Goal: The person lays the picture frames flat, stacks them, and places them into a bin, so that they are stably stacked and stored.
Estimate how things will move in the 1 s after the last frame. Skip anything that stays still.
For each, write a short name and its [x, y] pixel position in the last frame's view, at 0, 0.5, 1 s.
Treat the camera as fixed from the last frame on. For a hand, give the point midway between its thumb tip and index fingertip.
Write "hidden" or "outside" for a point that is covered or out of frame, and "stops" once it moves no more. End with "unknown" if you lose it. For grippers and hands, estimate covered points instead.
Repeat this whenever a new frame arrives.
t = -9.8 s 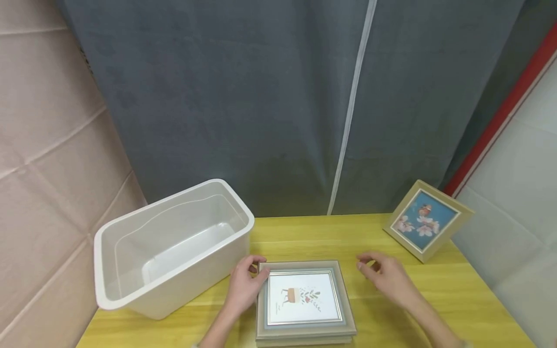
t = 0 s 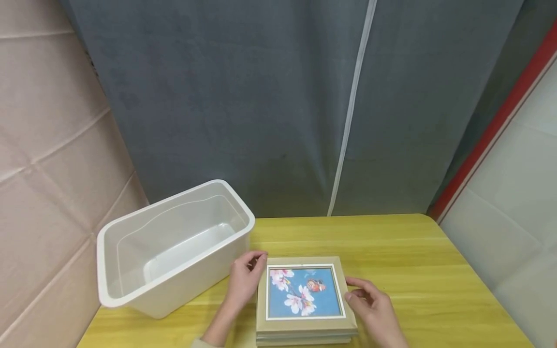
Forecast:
left hand: [265, 259] [247, 256] [163, 263]
right hand: [346, 290] [348, 254] [315, 230]

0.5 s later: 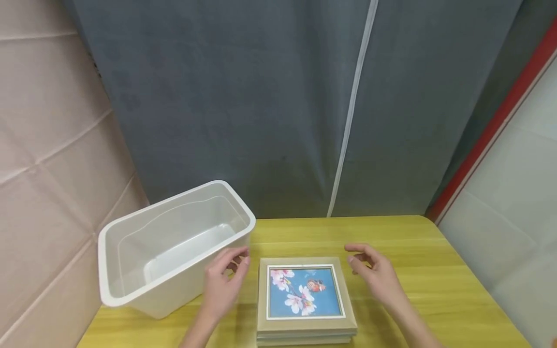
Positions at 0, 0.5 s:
left hand: [248, 256] [165, 263]
right hand: [347, 255] [315, 230]

